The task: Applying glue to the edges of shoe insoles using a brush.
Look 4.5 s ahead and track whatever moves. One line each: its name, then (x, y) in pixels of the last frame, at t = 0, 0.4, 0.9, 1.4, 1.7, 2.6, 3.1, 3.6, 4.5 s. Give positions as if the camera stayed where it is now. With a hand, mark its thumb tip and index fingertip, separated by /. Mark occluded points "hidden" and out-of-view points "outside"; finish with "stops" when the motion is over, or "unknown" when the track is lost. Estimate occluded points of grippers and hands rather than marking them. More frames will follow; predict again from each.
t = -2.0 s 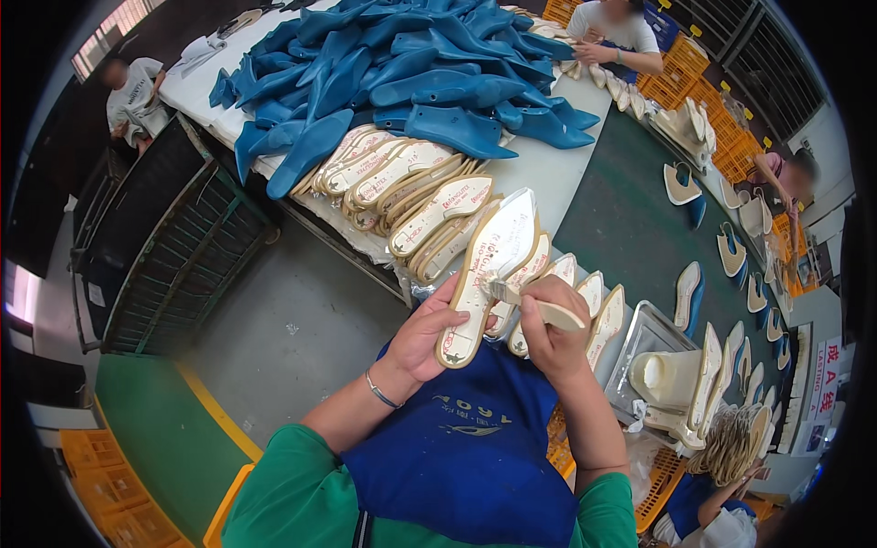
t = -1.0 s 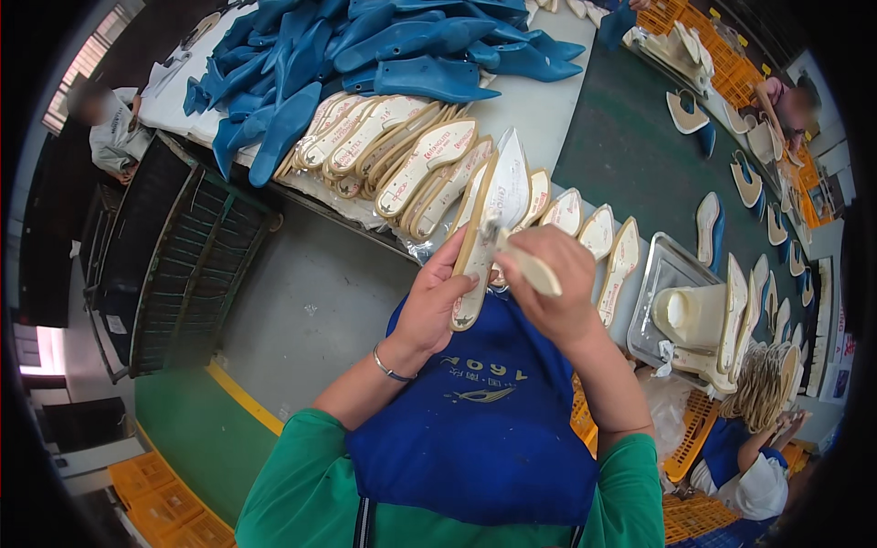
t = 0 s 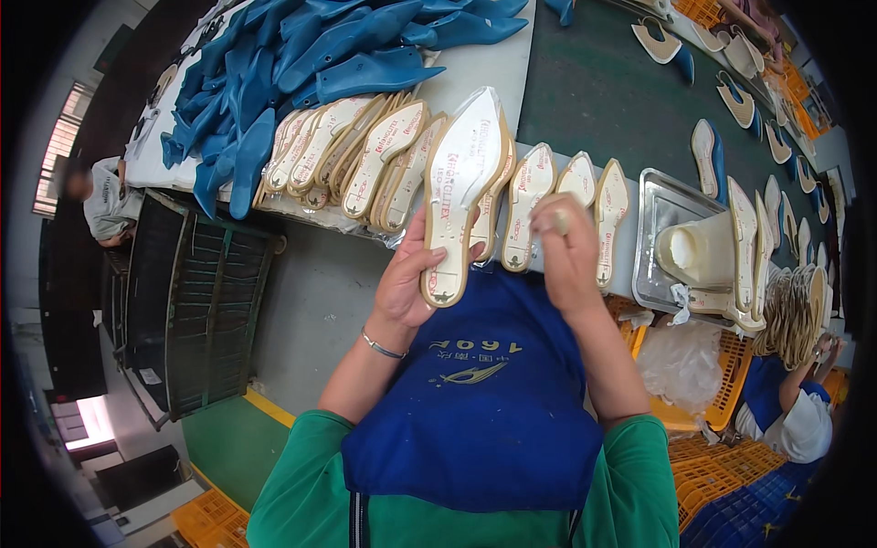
glue brush with pale handle: (559, 223) (542, 246) (611, 255) (602, 249) (621, 258) (642, 284) (643, 285) (632, 147) (639, 128)
white pointed insole with tan edge: (462, 195) (524, 171) (608, 184) (602, 181) (624, 187) (651, 215) (655, 219) (642, 104) (605, 103)
blue plastic shoe last: (348, 40) (348, 40) (365, 35) (371, 27) (429, 25) (601, 85) (597, 97) (623, 106) (623, 106)
left hand: (449, 252)/(446, 190) (495, 215)/(500, 167) (361, 55)/(337, 34) (364, 54)/(363, 18) (414, 27)/(420, 4) (583, 123)/(595, 93) (586, 133)/(592, 107) (576, 135)/(582, 103) (415, 203)/(411, 188)
right hand: (547, 216)/(543, 214) (517, 240)/(510, 235) (588, 247)/(586, 243) (583, 246)/(578, 240) (598, 254)/(598, 252) (623, 277)/(622, 269) (625, 277)/(623, 268) (620, 150)/(623, 151) (623, 128)/(632, 141)

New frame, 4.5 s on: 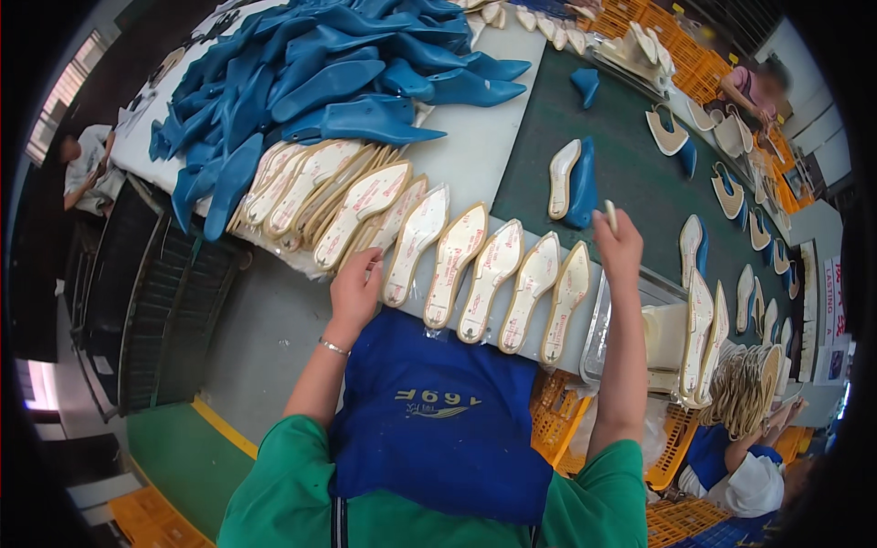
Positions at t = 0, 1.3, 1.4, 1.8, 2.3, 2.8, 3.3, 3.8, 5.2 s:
glue brush with pale handle: (611, 219) (644, 346) (647, 344) (652, 341) (655, 362) (521, 297) (507, 305) (539, 270) (525, 318)
white pointed insole with tan edge: (360, 211) (373, 199) (363, 194) (369, 212) (461, 265) (465, 288) (450, 286) (448, 291) (445, 295)
left hand: (382, 266)/(380, 251) (339, 236)/(332, 217) (340, 237)/(333, 219) (359, 245)/(364, 218) (441, 299)/(453, 267) (439, 326)/(454, 288) (417, 332)/(436, 299) stops
right hand: (595, 219)/(602, 230) (642, 341)/(640, 340) (644, 339)/(641, 339) (648, 333)/(643, 337) (658, 353)/(648, 355) (519, 297)/(524, 287) (498, 306)/(502, 295) (533, 266)/(535, 260) (513, 313)/(515, 308)

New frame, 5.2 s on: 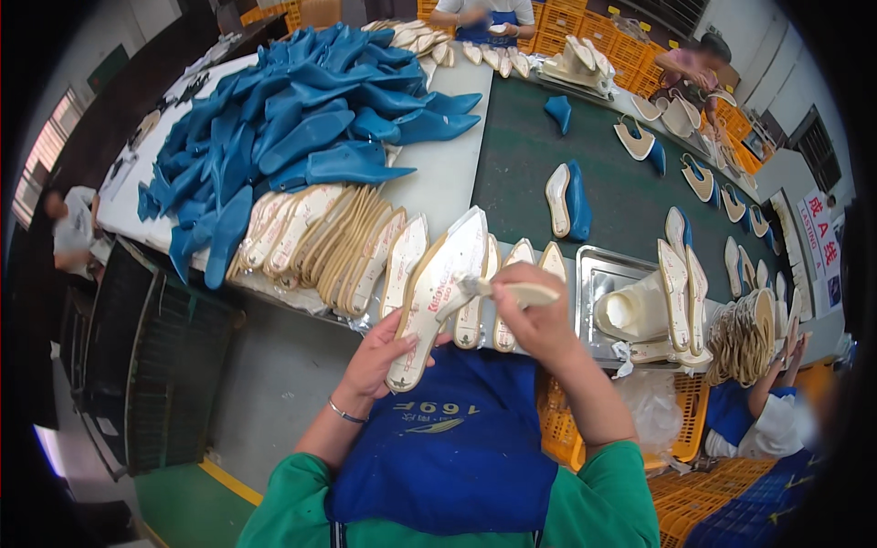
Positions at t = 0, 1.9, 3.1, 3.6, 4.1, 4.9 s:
glue brush with pale handle: (507, 290) (508, 237) (558, 220) (501, 316) (490, 322) (567, 347)
white pointed insole with tan edge: (437, 296) (457, 295) (455, 301) (441, 288) (461, 279) (562, 298)
blue plastic shoe last: (351, 166) (351, 166) (351, 166) (351, 166) (351, 166) (393, 171)
left hand: (416, 336)/(427, 305) (445, 329)/(452, 296) (425, 342)/(441, 311) (419, 327)/(431, 295) (413, 292)/(423, 268) (365, 169)/(356, 155)
right hand: (496, 288)/(496, 284) (490, 239)/(496, 240) (551, 219)/(550, 225) (502, 288)/(491, 294) (463, 325)/(459, 322) (549, 334)/(548, 334)

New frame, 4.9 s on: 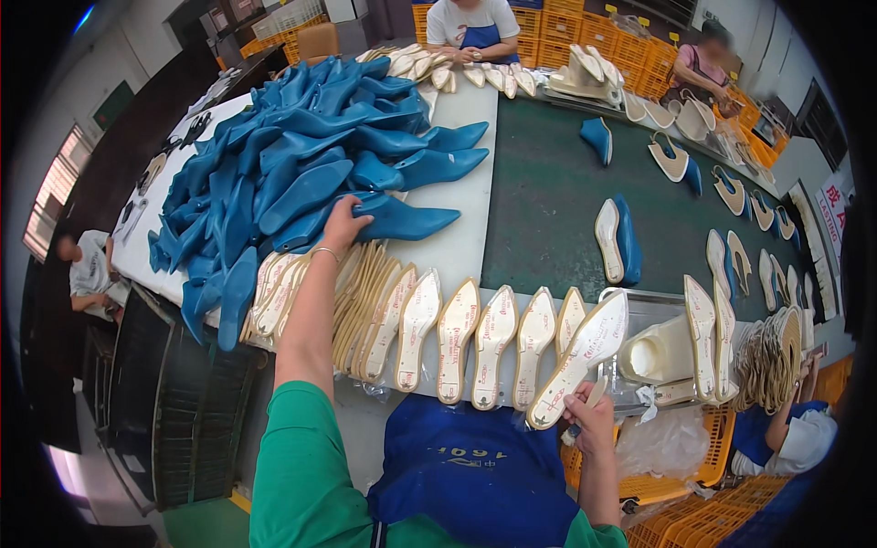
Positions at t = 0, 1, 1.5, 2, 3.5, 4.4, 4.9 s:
glue brush with pale handle: (586, 408) (602, 424) (589, 426) (578, 423) (566, 409) (577, 419) (580, 412)
white pointed insole with tan edge: (581, 358) (596, 375) (578, 381) (574, 372) (560, 361) (568, 370) (567, 370)
blue plastic shoe last: (399, 219) (471, 209) stops
left hand: (369, 220)/(359, 205) (384, 260)/(365, 235) (336, 289)/(306, 269) (341, 288)/(320, 261) (334, 275)/(310, 255) (390, 344)/(360, 315) (384, 333)/(364, 299)
right hand: (567, 396)/(567, 395) (584, 410)/(585, 407) (568, 415)/(568, 411) (567, 408)/(568, 401) (558, 396)/(558, 391) (559, 406)/(560, 404) (560, 405)/(563, 403)

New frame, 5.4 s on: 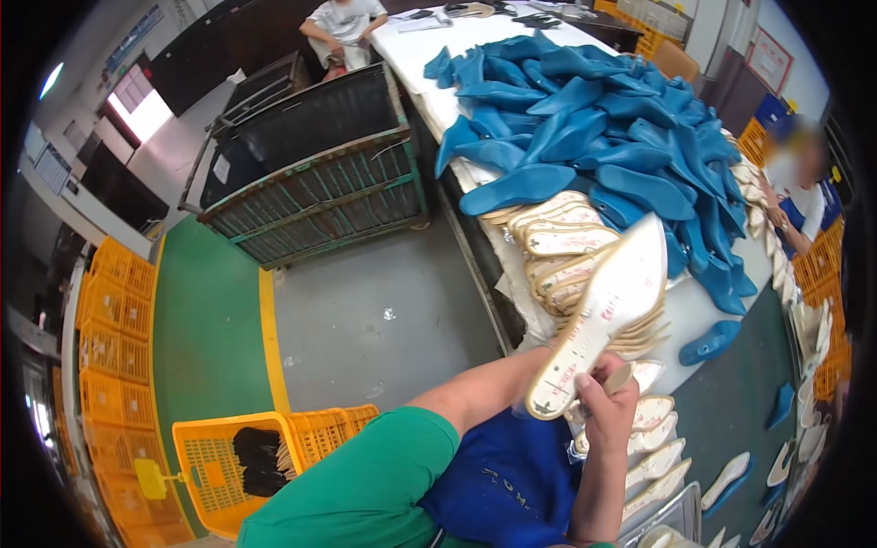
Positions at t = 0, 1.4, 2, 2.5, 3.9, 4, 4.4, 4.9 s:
glue brush with pale handle: (612, 382) (594, 336) (587, 355) (544, 287) (614, 360) (608, 363) (640, 423) (636, 434)
white pointed insole with tan edge: (602, 312) (522, 222) (511, 283) (462, 251) (556, 308) (547, 313) (597, 372) (604, 382)
right hand: (583, 380)/(583, 368) (552, 331)/(547, 312) (548, 355)/(542, 344) (521, 295)/(514, 284) (573, 351)/(562, 342) (578, 367)/(567, 357) (611, 421)/(603, 409) (615, 433)/(609, 419)

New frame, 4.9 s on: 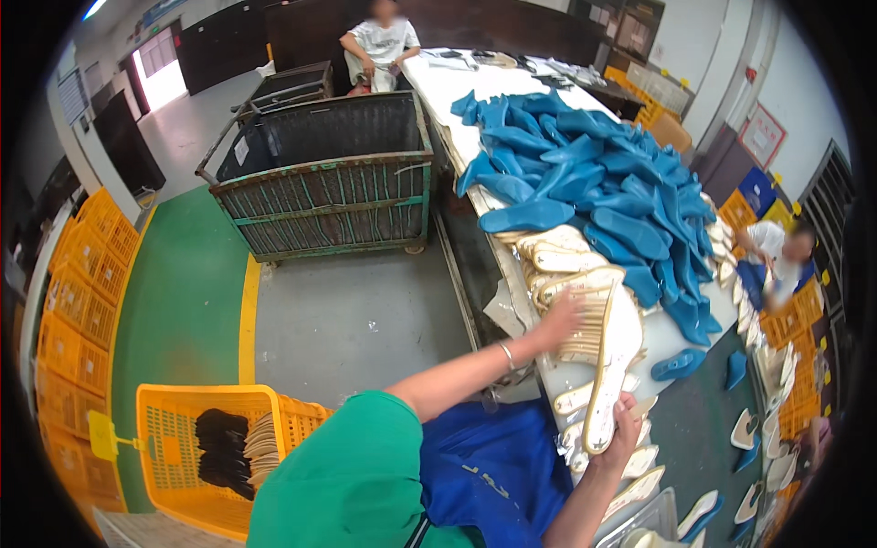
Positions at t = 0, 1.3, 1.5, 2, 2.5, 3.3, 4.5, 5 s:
glue brush with pale handle: (639, 408) (632, 449) (634, 506) outside outside (700, 457) (657, 458) (658, 461)
white pointed insole with tan edge: (614, 363) (624, 401) (642, 459) (636, 529) (638, 535) (702, 450) hidden hidden
blue plastic shoe last: (678, 364) (678, 364) (678, 364) (694, 383) (692, 445) (682, 460) hidden hidden
left hand: (582, 320)/(587, 299) (607, 382)/(612, 380) (652, 388)/(656, 374) (672, 388)/(688, 374) (663, 466)/(678, 461) (657, 430)/(675, 419) (599, 371)/(617, 335) (601, 371)/(618, 349)
right hand: (622, 406)/(616, 397) (615, 435)/(612, 424) (623, 489)/(621, 479) outside/(612, 546) outside (694, 460)/(693, 464) (647, 449)/(648, 446) (637, 449)/(638, 444)

